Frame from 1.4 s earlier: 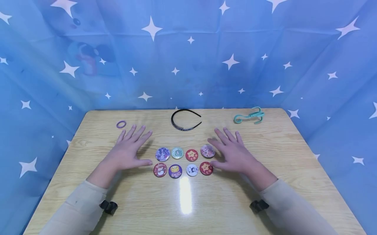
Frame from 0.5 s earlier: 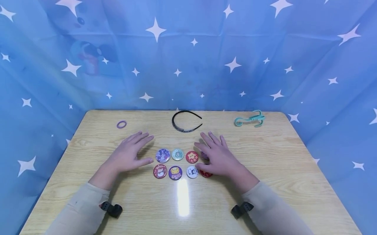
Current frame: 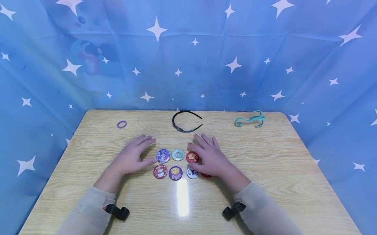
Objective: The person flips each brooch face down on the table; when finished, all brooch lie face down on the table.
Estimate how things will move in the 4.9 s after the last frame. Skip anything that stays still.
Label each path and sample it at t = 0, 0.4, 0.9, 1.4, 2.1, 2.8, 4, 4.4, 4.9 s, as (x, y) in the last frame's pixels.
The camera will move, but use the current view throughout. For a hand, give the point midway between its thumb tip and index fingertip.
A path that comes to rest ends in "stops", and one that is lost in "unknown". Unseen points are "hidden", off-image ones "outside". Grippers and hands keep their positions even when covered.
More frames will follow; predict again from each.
right hand: (192, 156) (186, 154) (175, 155) (171, 155) stops

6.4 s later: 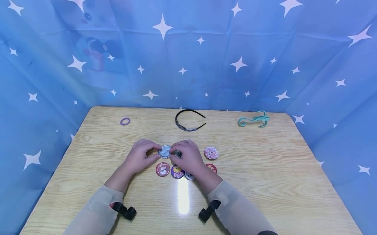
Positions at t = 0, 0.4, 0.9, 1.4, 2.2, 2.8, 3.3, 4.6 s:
left hand: (165, 153) (165, 152) (166, 148) (180, 148) (182, 152) (182, 152) (182, 152) (182, 149)
right hand: (174, 154) (173, 153) (180, 148) (182, 148) (189, 152) stops

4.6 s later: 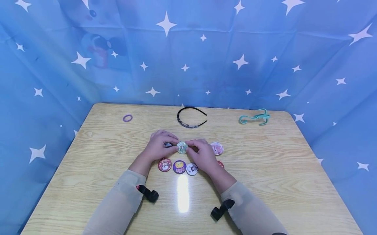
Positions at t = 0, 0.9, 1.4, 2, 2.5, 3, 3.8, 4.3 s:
left hand: (183, 146) (182, 148) (182, 148) (183, 151) (183, 151) (183, 151) (194, 150) (202, 154)
right hand: (190, 146) (190, 145) (190, 148) (190, 151) (190, 151) (190, 148) (201, 147) (210, 150)

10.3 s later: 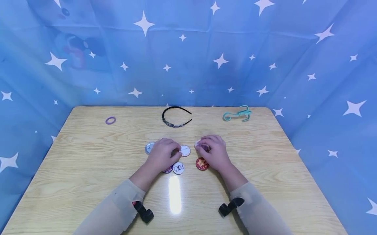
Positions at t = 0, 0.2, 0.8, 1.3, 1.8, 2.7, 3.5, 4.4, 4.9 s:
left hand: (185, 151) (191, 150) (203, 145) (203, 145) (203, 147) (202, 146) (203, 145) (204, 147) (205, 149)
right hand: (202, 146) (209, 145) stops

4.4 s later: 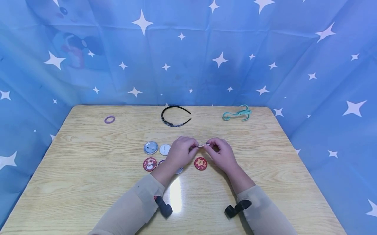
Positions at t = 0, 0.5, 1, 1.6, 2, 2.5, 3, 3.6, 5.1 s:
left hand: (203, 147) (203, 149) (205, 151) (204, 150) (204, 148) (192, 150) (176, 155) (168, 157) (153, 166)
right hand: (210, 146) (210, 145) (207, 149) (206, 150) (206, 150) (206, 149) (193, 154) (172, 162) (158, 166)

